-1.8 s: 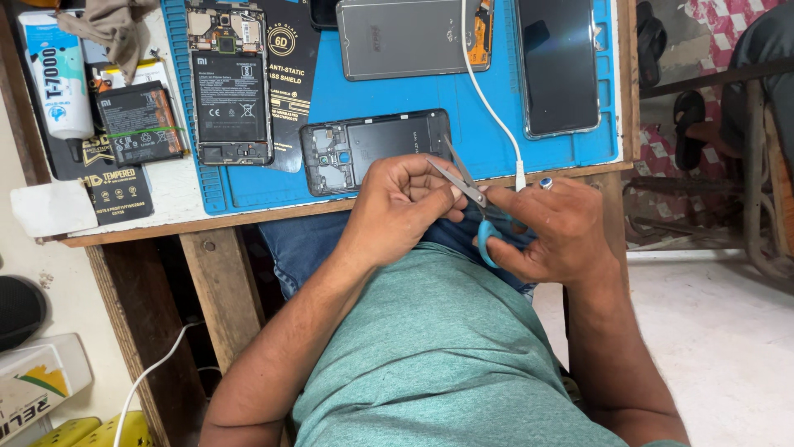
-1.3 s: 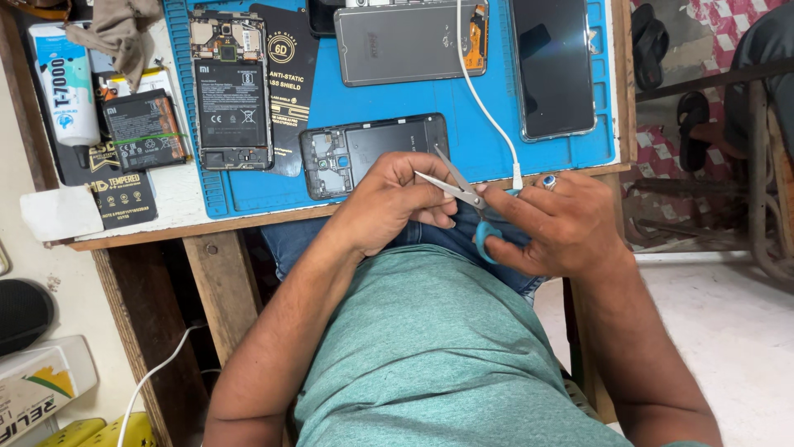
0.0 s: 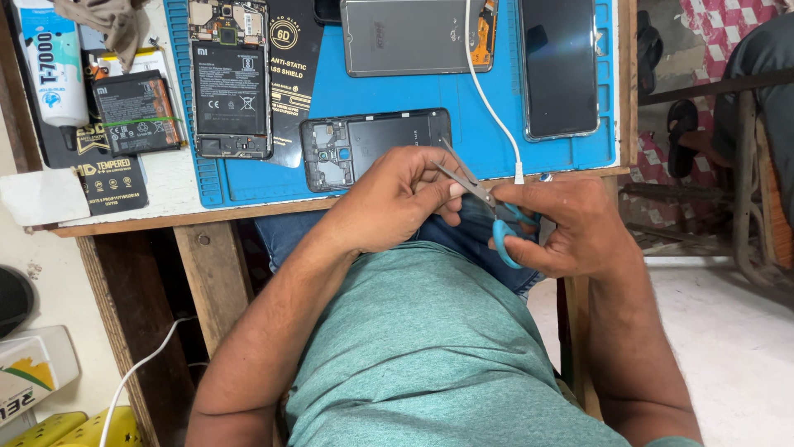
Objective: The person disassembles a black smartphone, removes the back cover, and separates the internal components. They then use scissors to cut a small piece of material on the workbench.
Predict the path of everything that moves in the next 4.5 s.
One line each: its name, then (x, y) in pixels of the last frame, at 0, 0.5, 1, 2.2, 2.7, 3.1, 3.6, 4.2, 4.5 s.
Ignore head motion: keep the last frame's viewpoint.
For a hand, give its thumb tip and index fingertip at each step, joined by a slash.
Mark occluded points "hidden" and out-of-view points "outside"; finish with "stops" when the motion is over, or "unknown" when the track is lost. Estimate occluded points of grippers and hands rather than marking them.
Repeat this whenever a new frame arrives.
blue-handled scissors: (490, 200) (496, 203) (495, 203) (516, 146) (539, 155) (544, 165) (552, 146) (519, 176) (523, 170)
left hand: (461, 185)/(469, 189) (467, 184)/(476, 192) (467, 182)/(474, 193) (368, 95)/(365, 90) (439, 138)/(440, 134) (461, 152)/(451, 157) (481, 157)/(477, 152) (472, 156)/(482, 161) (470, 157)/(483, 158)
right hand: (503, 241)/(498, 194) (502, 242)/(501, 196) (502, 241)/(503, 197) (545, 161)/(502, 171) (557, 176)/(522, 175) (554, 184)/(523, 176) (529, 180)/(529, 154) (488, 163)/(515, 144) (485, 166)/(520, 142)

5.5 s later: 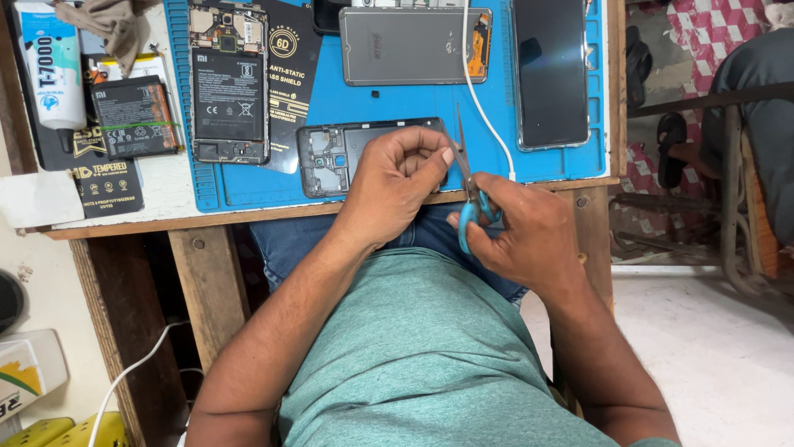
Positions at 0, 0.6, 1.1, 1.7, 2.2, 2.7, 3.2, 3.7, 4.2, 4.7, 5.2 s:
blue-handled scissors: (470, 186) (473, 188) (484, 178) (500, 161) (502, 165) (489, 193) (493, 192) (526, 181) (518, 177) (471, 200) (466, 191)
tiny black snippet of material: (454, 151) (456, 156) (458, 152) (464, 160) (470, 155) (461, 169) (461, 180) (476, 173) (473, 173) (463, 156) (455, 159)
left hand: (450, 152)/(456, 156) (450, 158)/(456, 162) (452, 154)/(456, 156) (457, 164)/(465, 165) (459, 158)/(469, 157) (455, 179)/(462, 181) (451, 187)/(460, 183) (466, 178)/(472, 180) (464, 179)/(467, 181) (451, 163)/(455, 158) (447, 164)/(450, 160)
right hand: (451, 216)/(472, 183) (455, 218)/(470, 186) (470, 206)/(475, 178) (471, 166)/(496, 144) (477, 159)/(507, 141) (462, 176)/(489, 156) (466, 183)/(489, 160) (480, 182)/(515, 154) (480, 180)/(507, 148) (453, 225)/(465, 193) (447, 227)/(461, 189)

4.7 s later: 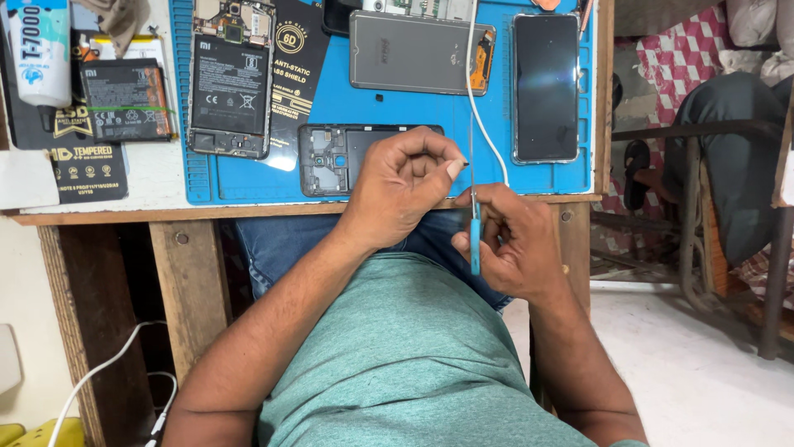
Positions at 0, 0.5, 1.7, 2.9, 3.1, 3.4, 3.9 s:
blue-handled scissors: (474, 205) (469, 196) (475, 198) (491, 145) (513, 94) (516, 23) (498, 2)
tiny black snippet of material: (466, 163) (458, 165) (457, 170) (437, 157) (422, 158) (401, 153) (406, 158)
left hand: (455, 168)/(458, 164) (450, 169)/(453, 166) (451, 175)/(450, 175) (427, 161)/(432, 159) (414, 162)/(419, 160) (393, 159)/(398, 157) (399, 161)/(403, 160)
right hand: (453, 230)/(465, 198) (446, 231)/(460, 194) (453, 229)/(469, 200) (493, 174)/(515, 165) (510, 128)/(528, 118) (517, 60)/(534, 46) (460, 124)/(455, 110)

